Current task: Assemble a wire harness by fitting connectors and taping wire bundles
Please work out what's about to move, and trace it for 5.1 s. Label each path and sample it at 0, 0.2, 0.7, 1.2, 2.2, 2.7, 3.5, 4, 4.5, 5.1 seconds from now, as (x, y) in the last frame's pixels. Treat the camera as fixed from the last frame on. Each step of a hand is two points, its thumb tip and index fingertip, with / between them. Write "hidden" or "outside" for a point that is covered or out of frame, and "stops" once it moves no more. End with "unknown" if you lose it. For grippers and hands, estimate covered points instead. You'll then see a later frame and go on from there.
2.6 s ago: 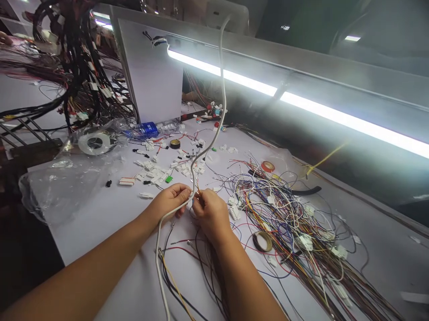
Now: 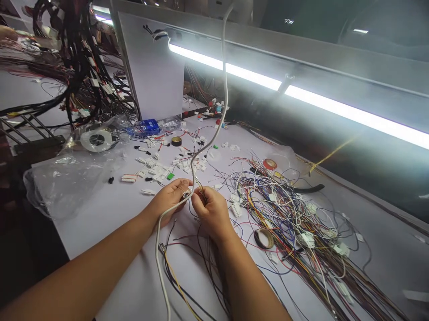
left hand: (191, 181)/(193, 185) (191, 181)/(193, 186) (188, 181)/(189, 186) (190, 182)/(191, 178) (192, 187)/(193, 185) (191, 182)/(191, 185) (192, 185)/(193, 188) (195, 187)/(194, 190) (194, 187)/(192, 189) (192, 188)/(190, 194)
right hand: (194, 195)/(193, 200) (195, 195)/(193, 198) (191, 195)/(188, 197) (189, 197)/(191, 204) (208, 185)/(207, 187) (201, 192)/(198, 194) (200, 197)/(198, 202) stops

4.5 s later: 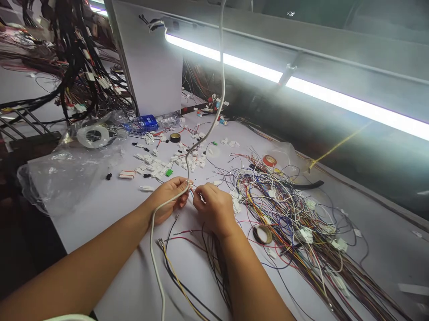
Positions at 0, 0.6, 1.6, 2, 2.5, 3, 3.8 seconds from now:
right hand: (199, 193)/(197, 198) (197, 193)/(195, 197) (197, 193)/(194, 194) (195, 195)/(192, 192) (202, 191)/(201, 184) (196, 192)/(199, 186) (197, 193)/(193, 191)

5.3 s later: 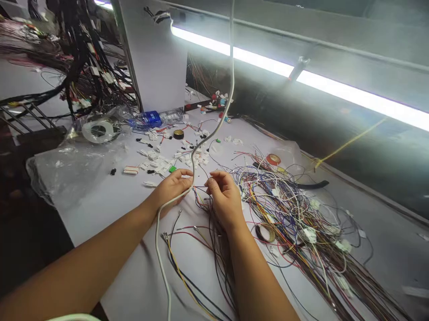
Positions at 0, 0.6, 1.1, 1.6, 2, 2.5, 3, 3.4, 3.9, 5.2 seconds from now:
multicolored wire harness with white connectors: (218, 248) (218, 248) (217, 250) (217, 253) (198, 268) (179, 301) (199, 297) (196, 282) (168, 295) (164, 313)
left hand: (196, 177)/(195, 177) (196, 178)/(196, 184) (196, 180)/(196, 185) (196, 180)/(197, 186) (155, 163)/(158, 169) (116, 182)/(125, 191) (114, 191)/(123, 197) (113, 200)/(120, 203) (111, 198)/(121, 195) (125, 214)/(129, 215)
right hand: (209, 182)/(207, 176) (205, 186)/(202, 188) (203, 187)/(200, 191) (201, 188)/(197, 189) (156, 178)/(155, 188) (142, 233)/(153, 222) (188, 230)/(191, 219) (215, 212)/(218, 208) (151, 203)/(148, 205) (115, 231)/(119, 237)

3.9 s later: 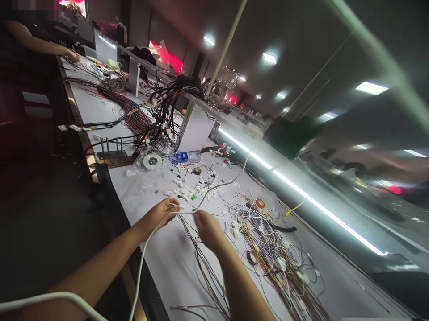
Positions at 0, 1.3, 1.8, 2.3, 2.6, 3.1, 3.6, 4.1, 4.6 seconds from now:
multicolored wire harness with white connectors: (207, 270) (205, 279) (224, 296) (241, 312) (214, 277) (207, 268) (204, 281) (204, 279) (210, 286)
black tape roll: hidden hidden outside outside (218, 236) (188, 222) (176, 230) (199, 222) (207, 227)
left hand: (182, 208)/(179, 207) (185, 219)/(184, 221) unknown
right hand: (197, 216)/(192, 217) (180, 228)/(179, 233) outside outside (228, 241)/(226, 235) (194, 227)/(189, 224) (186, 228)/(186, 219) (197, 225)/(197, 220) (203, 231)/(203, 225)

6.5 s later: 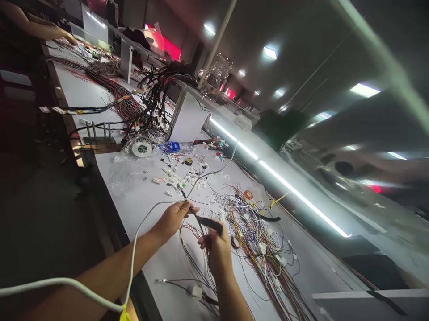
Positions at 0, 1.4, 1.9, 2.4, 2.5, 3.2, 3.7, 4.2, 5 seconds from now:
multicolored wire harness with white connectors: (202, 263) (213, 268) (214, 271) (217, 279) (217, 281) (232, 303) (245, 313) (228, 292) (222, 291)
black tape roll: (213, 226) (225, 237) (222, 241) (207, 247) (211, 251) (213, 256) hidden hidden outside
left hand: (191, 202)/(195, 209) (203, 210)/(206, 219) (206, 209)/(209, 218) (217, 228)/(218, 234) (218, 227)/(216, 234) (221, 235)/(217, 238) (217, 233)/(210, 238) (203, 246)/(205, 238) (184, 231)/(184, 232)
right hand: (204, 229)/(205, 224) (216, 235)/(216, 230) (218, 239)/(216, 236) (217, 248)/(222, 231) (219, 252)/(225, 232) (217, 250)/(217, 239) (187, 288)/(184, 294) (256, 286)/(247, 272) (176, 237)/(170, 238)

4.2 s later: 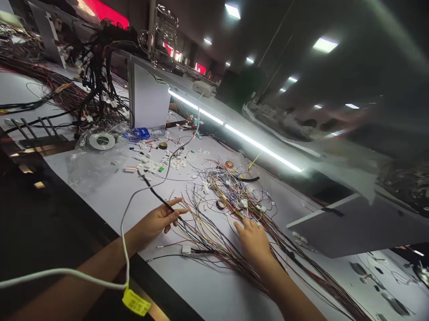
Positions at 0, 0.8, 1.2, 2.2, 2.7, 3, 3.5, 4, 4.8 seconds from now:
multicolored wire harness with white connectors: (211, 241) (208, 243) (203, 240) (216, 249) (226, 254) (224, 255) (221, 251) (201, 236) (203, 223)
left hand: (182, 213)/(186, 207) (163, 206)/(166, 209) (162, 208)/(166, 211) (167, 206)/(165, 207) (169, 189)/(169, 190) unknown
right hand: (238, 232)/(231, 225) (158, 213)/(153, 217) (222, 244)/(219, 240) (244, 219)/(237, 211) (256, 299)/(243, 275) outside/(296, 300) (261, 300)/(253, 282) (190, 209)/(182, 206) (203, 220)/(200, 208)

